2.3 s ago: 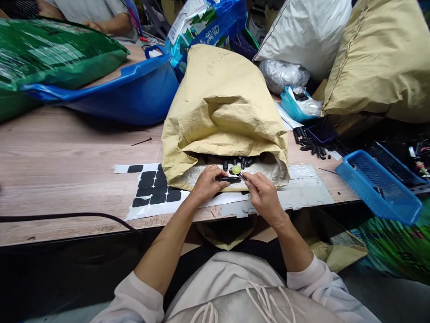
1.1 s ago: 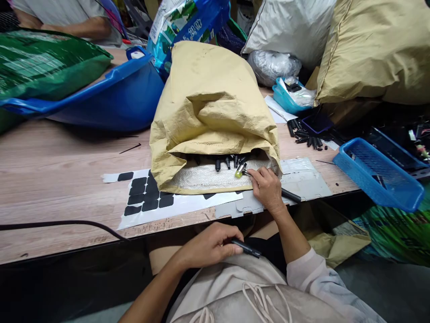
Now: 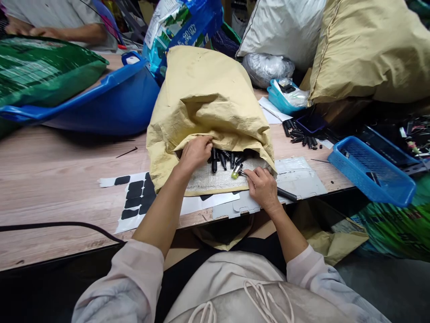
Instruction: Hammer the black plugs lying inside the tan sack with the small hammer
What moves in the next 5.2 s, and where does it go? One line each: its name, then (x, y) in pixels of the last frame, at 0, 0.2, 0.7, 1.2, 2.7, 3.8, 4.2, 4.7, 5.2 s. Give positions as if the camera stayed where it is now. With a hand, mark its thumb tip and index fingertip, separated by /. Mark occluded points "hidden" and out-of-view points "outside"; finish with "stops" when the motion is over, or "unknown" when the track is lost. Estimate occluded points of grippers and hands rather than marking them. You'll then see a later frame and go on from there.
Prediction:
small hammer with yellow tip and black handle: (262, 183) (262, 183) (262, 183) (262, 183) (260, 186) (262, 186) (262, 186) (263, 185) (245, 188)
black plug: hidden hidden (208, 155) (214, 181) (216, 181) hidden hidden hidden hidden
black plug: hidden hidden hidden hidden hidden (203, 172) (203, 172) (219, 178) (215, 177)
left hand: (211, 144)/(214, 140) (209, 142)/(210, 133) (213, 154)/(210, 156) (217, 183)/(216, 178) (218, 183)/(216, 180) (234, 224)/(237, 216) (230, 220)/(231, 217) (218, 181)/(216, 179) (220, 180)/(216, 181)
right hand: (249, 177)/(243, 172) (248, 177)/(244, 172) (249, 177)/(243, 171) (249, 176)/(244, 171) (248, 177)/(240, 169) (248, 179)/(243, 174) (248, 179)/(243, 173) (252, 176)/(244, 171) (230, 179)/(221, 173)

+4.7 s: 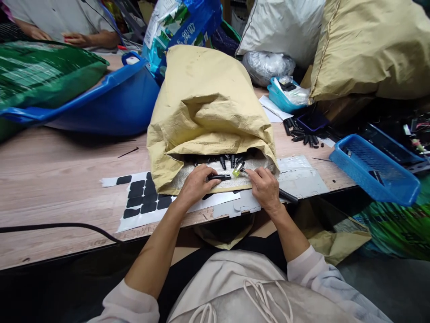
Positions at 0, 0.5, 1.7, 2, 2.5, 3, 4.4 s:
small hammer with yellow tip and black handle: (263, 184) (245, 187) (264, 183) (264, 183) (264, 183) (263, 183) (253, 188)
black plug: (219, 178) (216, 177) (228, 192) (240, 240) hidden hidden hidden
black plug: hidden hidden hidden hidden hidden (220, 162) (219, 178)
left hand: (218, 180)/(216, 178) (221, 180)/(216, 180) (226, 197)/(227, 193) (237, 247)/(239, 241) (241, 246)/(244, 238) (223, 164)/(218, 167) (222, 181)/(220, 178)
right hand: (252, 175)/(244, 170) (231, 179)/(221, 173) (250, 176)/(245, 170) (250, 176)/(246, 171) (250, 176)/(246, 171) (249, 176)/(245, 172) (239, 180)/(231, 174)

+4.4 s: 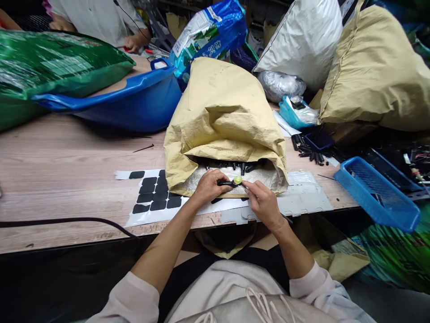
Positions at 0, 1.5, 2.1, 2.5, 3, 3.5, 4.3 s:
small hammer with yellow tip and black handle: (262, 197) (273, 193) (273, 193) (272, 193) (273, 193) (265, 191) (273, 194)
black plug: hidden hidden hidden (212, 179) (232, 180) stops
left hand: (231, 187)/(229, 184) (236, 246)/(237, 235) (209, 161)/(206, 162) (209, 182)/(211, 180) (235, 184)/(233, 180) stops
right hand: (249, 188)/(242, 181) (259, 185)/(255, 180) (259, 185)/(254, 180) (258, 185)/(254, 180) (259, 185)/(255, 180) (248, 183)/(241, 173) (258, 183)/(253, 176)

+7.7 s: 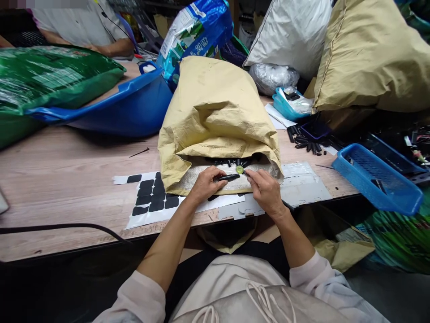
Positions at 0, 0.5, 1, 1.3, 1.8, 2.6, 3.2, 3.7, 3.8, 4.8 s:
small hammer with yellow tip and black handle: (265, 188) (254, 189) (265, 186) (270, 188) (270, 188) (270, 188) (270, 188) (270, 188) (270, 187) (252, 183)
black plug: (227, 178) (223, 179) (227, 178) (228, 177) (241, 230) hidden hidden hidden hidden hidden
black plug: hidden hidden hidden hidden hidden hidden (212, 164) (225, 179) stops
left hand: (226, 181)/(226, 178) (225, 181)/(226, 179) (224, 181)/(226, 178) (226, 181)/(225, 179) (237, 233)/(238, 228) (237, 257)/(239, 252) (213, 167)/(213, 165) (226, 181)/(225, 177) (225, 181)/(223, 177) (223, 182)/(220, 181)
right hand: (249, 177)/(243, 171) (238, 180)/(232, 175) (251, 176)/(244, 171) (256, 180)/(252, 177) (255, 181)/(251, 177) (255, 181)/(251, 177) (255, 181)/(251, 177) (255, 181)/(251, 176) (256, 181)/(251, 176) (235, 177)/(226, 171)

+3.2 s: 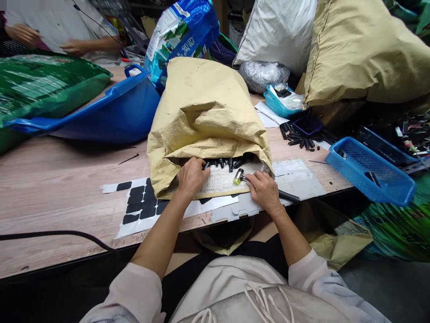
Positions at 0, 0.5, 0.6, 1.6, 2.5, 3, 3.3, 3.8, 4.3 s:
small hammer with yellow tip and black handle: (265, 187) (265, 186) (264, 186) (245, 183) (265, 185) stops
black plug: (205, 166) (218, 180) (218, 179) (216, 179) (219, 180) (218, 180) (234, 249) hidden hidden
left hand: (206, 169)/(205, 167) (219, 183)/(218, 178) (218, 183)/(217, 179) (216, 183)/(213, 183) (214, 185)/(217, 179) (218, 184)/(217, 182) (230, 252)/(231, 252) (230, 233)/(232, 225) (207, 170)/(209, 166)
right hand: (249, 181)/(244, 177) (249, 181)/(245, 176) (249, 180)/(245, 176) (227, 178)/(219, 172) (247, 177)/(242, 174) (247, 181)/(243, 177) stops

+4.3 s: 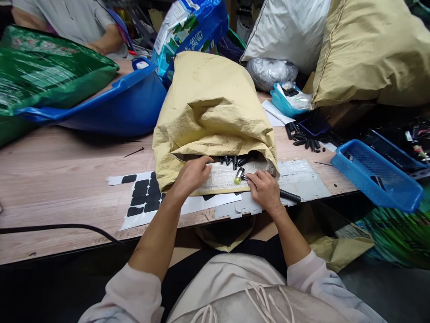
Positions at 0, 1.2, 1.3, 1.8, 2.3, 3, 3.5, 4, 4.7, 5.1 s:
small hammer with yellow tip and black handle: (265, 186) (266, 185) (266, 185) (247, 182) (250, 185) (265, 185) stops
black plug: hidden (216, 179) (218, 178) (217, 178) (218, 179) (217, 171) (233, 249) hidden hidden hidden
black plug: hidden hidden hidden hidden hidden hidden hidden hidden (219, 155) (212, 176)
left hand: (211, 167)/(213, 163) (217, 182)/(214, 178) (217, 182)/(215, 178) (218, 183)/(216, 180) (219, 183)/(216, 178) (213, 173)/(212, 180) (231, 252)/(229, 249) unknown
right hand: (250, 180)/(245, 176) (251, 178)/(249, 178) (251, 176)/(249, 175) (228, 176)/(222, 172) (234, 177)/(228, 174) (249, 180)/(245, 178) stops

